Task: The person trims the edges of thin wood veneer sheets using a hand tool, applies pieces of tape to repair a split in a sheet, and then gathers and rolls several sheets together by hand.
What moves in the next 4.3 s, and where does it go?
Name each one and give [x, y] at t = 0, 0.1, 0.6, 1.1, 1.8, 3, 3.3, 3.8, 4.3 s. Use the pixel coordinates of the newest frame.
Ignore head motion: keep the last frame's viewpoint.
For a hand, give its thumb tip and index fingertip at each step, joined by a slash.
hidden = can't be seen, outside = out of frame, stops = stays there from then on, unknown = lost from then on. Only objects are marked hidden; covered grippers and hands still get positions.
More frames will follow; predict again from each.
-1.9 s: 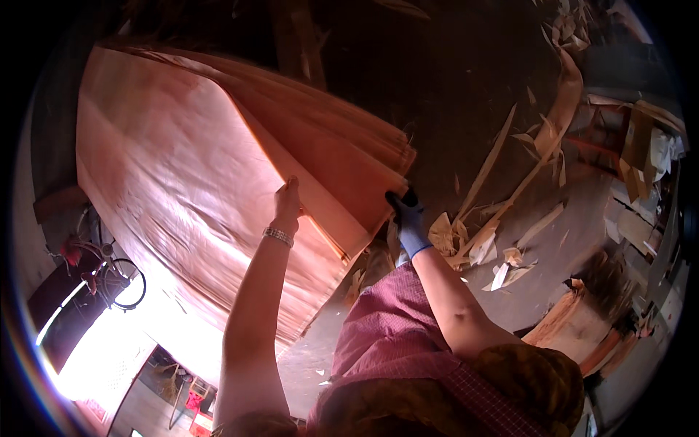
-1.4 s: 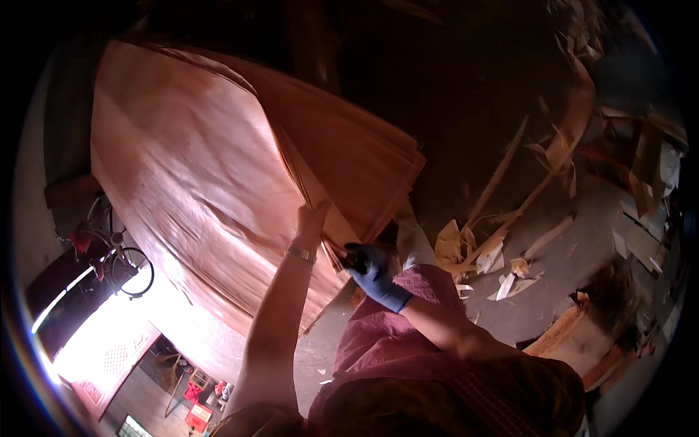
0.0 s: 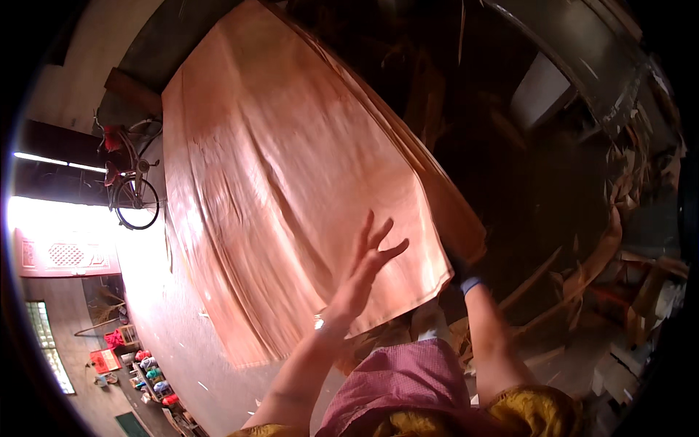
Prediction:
bundle of thin wood veneer sheets: [289, 175] [295, 176] [297, 191] [311, 192] [305, 194] [302, 193] [301, 178] [261, 196] [188, 240]
left hand: [375, 254]/[372, 216] [298, 274]/[347, 205] [166, 327]/[237, 251] [169, 340]/[203, 284] [164, 364]/[176, 313] [154, 394]/[136, 339] [229, 320]/[262, 245] [376, 240]/[366, 240] [246, 310]/[247, 310]
right hand: [446, 244]/[440, 239] [446, 240]/[443, 239] [453, 249]/[450, 248] [453, 255]/[452, 251] [450, 252]/[455, 248] [436, 260]/[449, 247] [438, 265]/[451, 247] [375, 299]/[385, 288] [262, 355]/[268, 348]

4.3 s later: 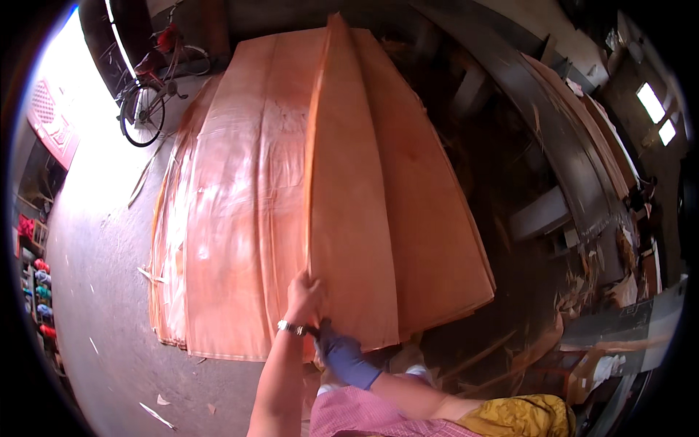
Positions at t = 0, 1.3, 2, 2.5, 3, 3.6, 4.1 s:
bundle of thin wood veneer sheets: [300, 175] [281, 235] [249, 253] [265, 221] [291, 196] [314, 188] [324, 197]
left hand: [322, 280]/[321, 281] [284, 346]/[273, 351] [187, 349]/[200, 337] [209, 328]/[211, 330] [346, 342]/[346, 324] [337, 326]/[333, 309] [277, 243]/[267, 249]
right hand: [315, 338]/[325, 331] [391, 304]/[397, 300] [406, 276]/[403, 272] [393, 301]/[395, 294] [390, 303]/[390, 300] [401, 301]/[404, 302] [390, 274]/[396, 278]

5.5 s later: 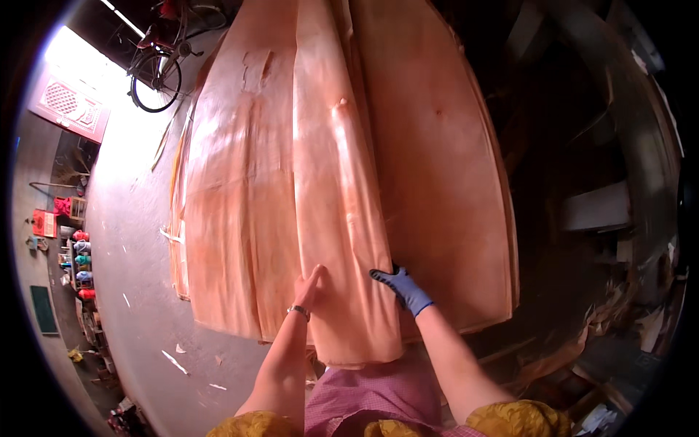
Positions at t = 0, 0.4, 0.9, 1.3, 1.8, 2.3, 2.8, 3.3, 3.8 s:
bundle of thin wood veneer sheets: [339, 153] [390, 150] [583, 143] [618, 144] [590, 73] [522, 51] [463, 20] outside outside
left hand: [319, 267]/[317, 274] [366, 268]/[367, 273] [577, 284]/[568, 282] [619, 230]/[619, 231] [632, 181]/[622, 179] [474, 27]/[456, 45] [405, 8]/[382, 15] outside outside
right hand: [371, 272]/[382, 264] [454, 267]/[453, 251] [630, 259]/[622, 237] [658, 215]/[648, 194] [674, 159]/[668, 147] [656, 106]/[654, 108] [532, 32]/[531, 45] [544, 22]/[545, 30] outside/[590, 2]

